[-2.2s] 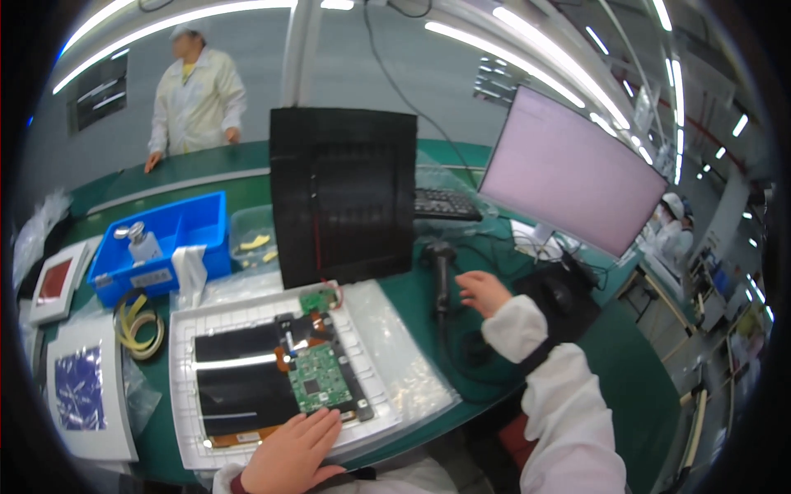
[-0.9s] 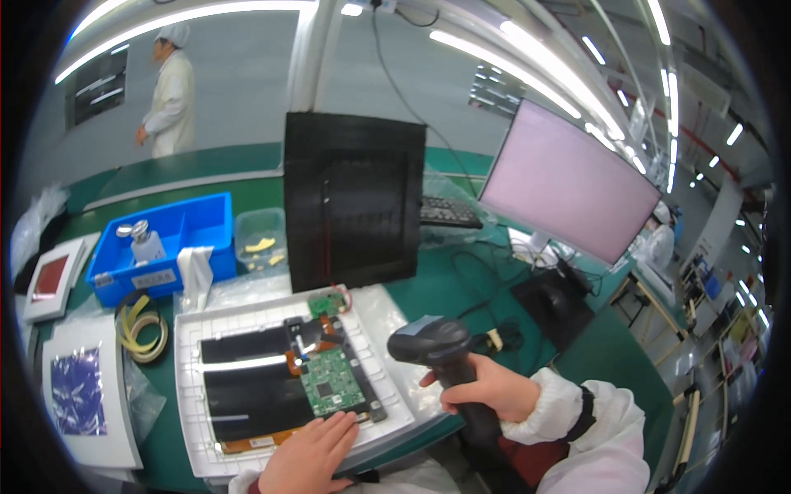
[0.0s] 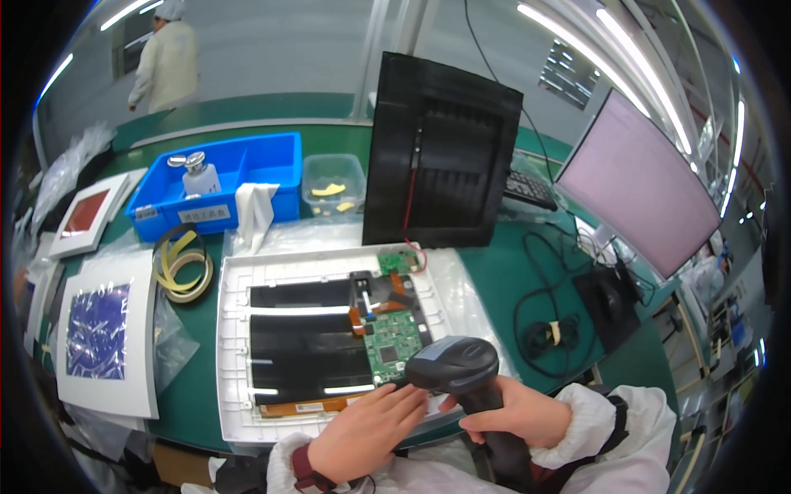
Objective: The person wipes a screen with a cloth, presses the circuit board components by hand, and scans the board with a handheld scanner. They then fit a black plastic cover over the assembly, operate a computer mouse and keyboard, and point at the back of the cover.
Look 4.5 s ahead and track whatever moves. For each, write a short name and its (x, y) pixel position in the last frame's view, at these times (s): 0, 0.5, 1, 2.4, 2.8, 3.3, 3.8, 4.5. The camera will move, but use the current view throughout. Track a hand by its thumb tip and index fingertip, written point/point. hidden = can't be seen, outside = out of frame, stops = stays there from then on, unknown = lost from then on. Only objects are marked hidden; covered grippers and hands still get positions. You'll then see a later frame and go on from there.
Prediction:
black handheld barcode scanner: (472, 388) (459, 386) (461, 376) (459, 353) (457, 362) (443, 378) (415, 394) (386, 418)
left hand: (390, 447)/(425, 404) (389, 450)/(423, 405) (387, 446)/(424, 403) (386, 448)/(420, 402) (386, 449)/(420, 405) (393, 453)/(419, 423) (379, 453)/(402, 415) (418, 439)/(437, 392)
right hand: (460, 427)/(445, 403) (445, 422)/(441, 409) (447, 410)/(437, 394) (444, 387)/(435, 376) (441, 402)/(421, 385) (432, 418)/(407, 391) (409, 444)/(398, 413) (385, 461)/(377, 423)

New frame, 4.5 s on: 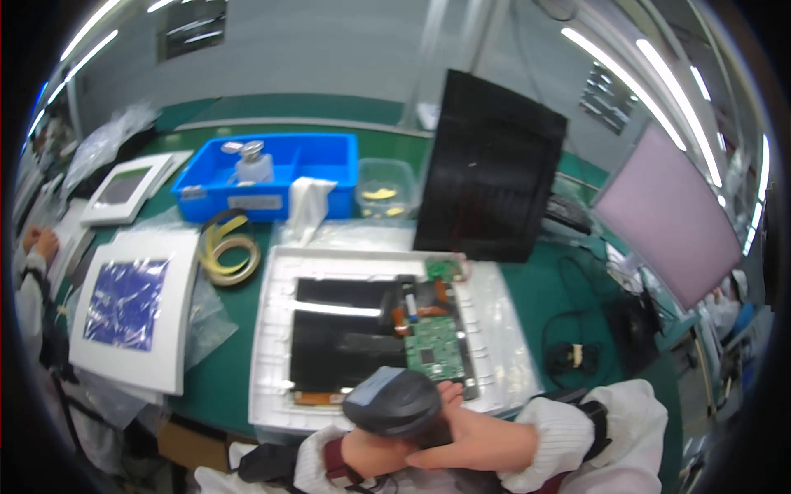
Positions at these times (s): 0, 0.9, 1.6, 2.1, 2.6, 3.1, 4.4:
black handheld barcode scanner: (408, 416) (408, 388) (588, 258) (569, 243) (548, 258) (536, 265) (544, 269)
left hand: (436, 439)/(456, 396) (400, 464)/(406, 421) (408, 449)/(438, 401) (409, 452)/(439, 402) (411, 452)/(443, 405) (423, 450)/(450, 401) (422, 446)/(449, 400)
right hand: (403, 457)/(397, 421) (412, 431)/(399, 408) (558, 245)/(559, 250) (544, 238)/(547, 245) (526, 260)/(524, 267) (529, 259)/(530, 267) (539, 256)/(539, 263)

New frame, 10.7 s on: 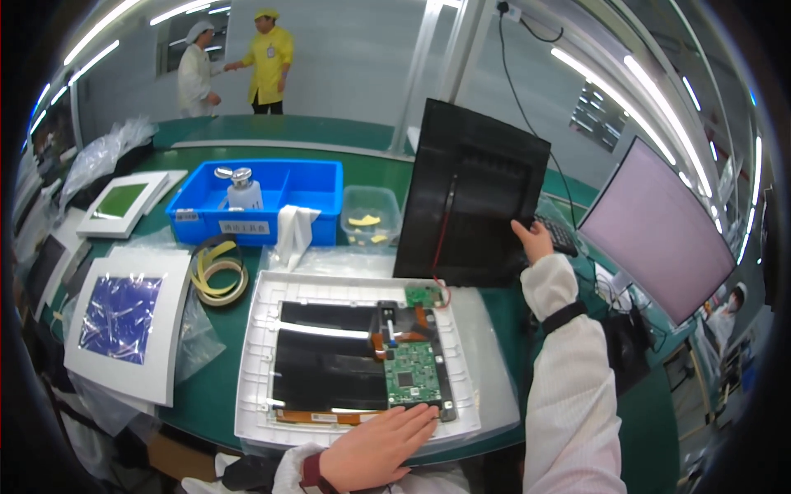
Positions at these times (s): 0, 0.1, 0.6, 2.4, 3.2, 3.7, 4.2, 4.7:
right hand: (511, 222)/(530, 221) (510, 223)/(526, 222) (521, 226)/(535, 222) (410, 310)/(394, 309) (409, 312)/(394, 314) (408, 315)/(392, 313) (406, 316)/(389, 313) (447, 305)/(427, 301)

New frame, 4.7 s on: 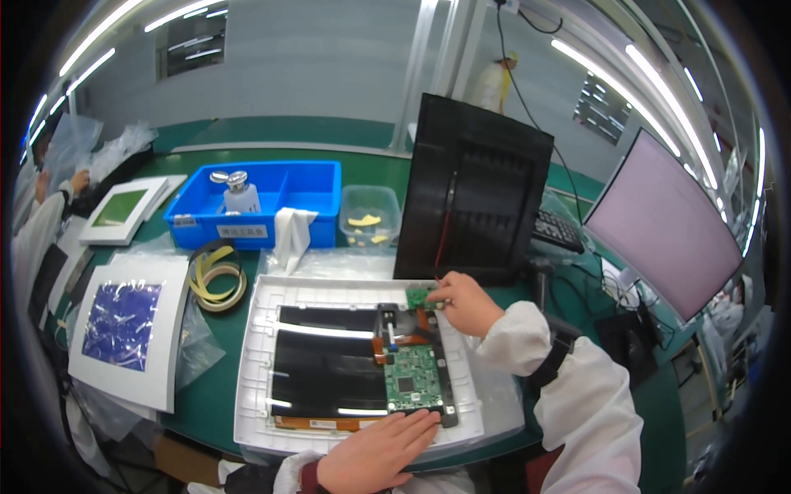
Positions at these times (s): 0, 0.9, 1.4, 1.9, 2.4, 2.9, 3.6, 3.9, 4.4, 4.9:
black plastic back cover: (473, 193) (473, 193) (473, 193) (473, 193) (474, 193) (475, 193) (452, 273) (395, 373) (349, 380) (342, 361)
right hand: (447, 306)/(426, 302) (454, 323)/(426, 309) (454, 346)/(425, 337) (457, 311)/(439, 297) (510, 222)/(532, 216) (517, 212)/(529, 215) (520, 297)/(547, 291) (474, 394)/(478, 397) (441, 442)/(456, 420) (455, 330)/(445, 307)

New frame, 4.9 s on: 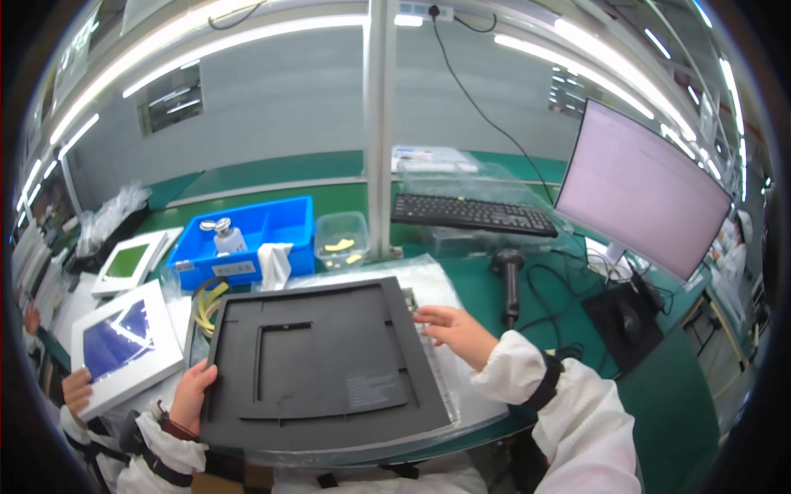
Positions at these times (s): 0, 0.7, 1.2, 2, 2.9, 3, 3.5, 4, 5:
black plastic back cover: (319, 364) (331, 365) (340, 361) (340, 365) (351, 368) (350, 369) (344, 364) (336, 354) (346, 359)
left hand: (215, 369)/(227, 358) (227, 370)/(235, 349) (235, 368)/(238, 341) (241, 371)/(243, 343) (243, 381)/(236, 358) (244, 383)/(236, 359) (289, 449)/(279, 375) (296, 455)/(296, 383) (287, 403)/(300, 328)
right hand: (427, 330)/(417, 310) (427, 343)/(411, 324) (423, 353)/(422, 334) unknown

